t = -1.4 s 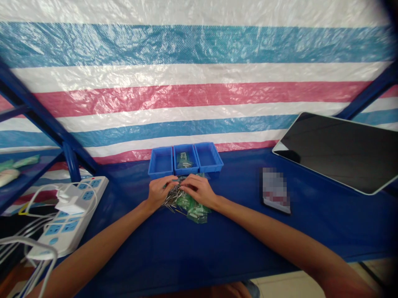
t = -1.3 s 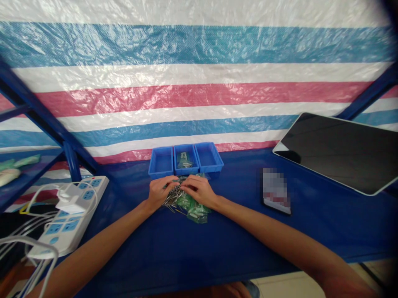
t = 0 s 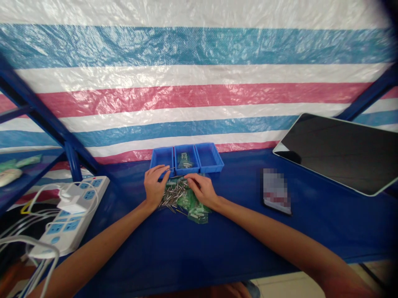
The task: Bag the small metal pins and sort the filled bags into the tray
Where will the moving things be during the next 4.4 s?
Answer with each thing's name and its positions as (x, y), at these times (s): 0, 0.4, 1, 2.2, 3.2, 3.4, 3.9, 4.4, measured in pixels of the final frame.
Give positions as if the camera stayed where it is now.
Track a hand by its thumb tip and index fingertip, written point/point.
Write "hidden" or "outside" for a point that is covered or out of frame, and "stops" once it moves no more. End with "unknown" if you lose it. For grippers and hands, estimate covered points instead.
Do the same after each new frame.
small metal pin: (169, 169) (170, 168) hidden (156, 165) stops
left hand: (170, 172)/(170, 167) (170, 173)/(171, 167) (168, 174)/(171, 173) (180, 185)/(184, 183) (184, 188)/(188, 185) stops

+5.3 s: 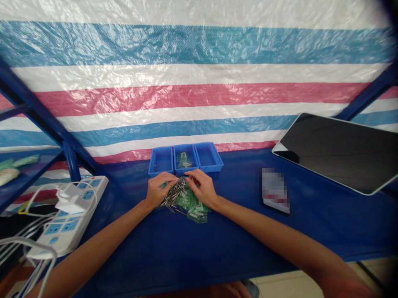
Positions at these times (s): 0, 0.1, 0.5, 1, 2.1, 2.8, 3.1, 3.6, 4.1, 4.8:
left hand: (177, 183)/(179, 181) (176, 183)/(179, 182) (176, 182)/(178, 181) (174, 180)/(176, 181) (176, 183)/(180, 179) (171, 178)/(176, 173) (172, 178)/(176, 169) (174, 181)/(180, 172) (173, 179)/(177, 173) (177, 182)/(177, 177)
right hand: (188, 180)/(185, 176) (187, 181)/(184, 177) (186, 183)/(184, 182) (187, 182)/(186, 183) (187, 180)/(186, 185) (189, 181)/(187, 185) (189, 180)/(186, 185) (189, 180)/(187, 185) (189, 181)/(186, 185) (188, 180)/(186, 182)

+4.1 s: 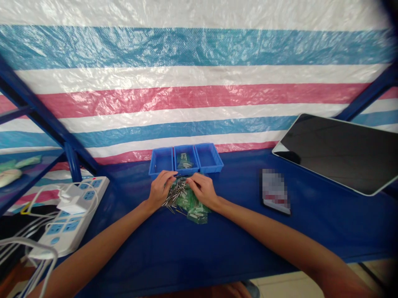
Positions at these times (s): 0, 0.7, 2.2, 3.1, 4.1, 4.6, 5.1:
left hand: (174, 180)/(178, 174) (178, 183)/(178, 178) (178, 185)/(179, 181) stops

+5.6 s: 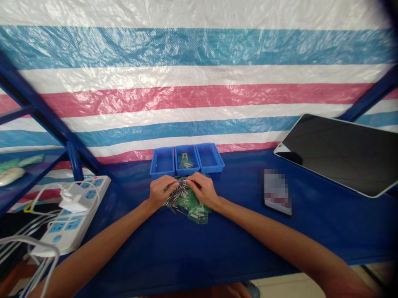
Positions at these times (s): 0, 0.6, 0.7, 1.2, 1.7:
left hand: (177, 184)/(178, 185) (173, 181)/(177, 177) (172, 181)/(177, 177) (172, 180)/(177, 171) (174, 181)/(177, 174)

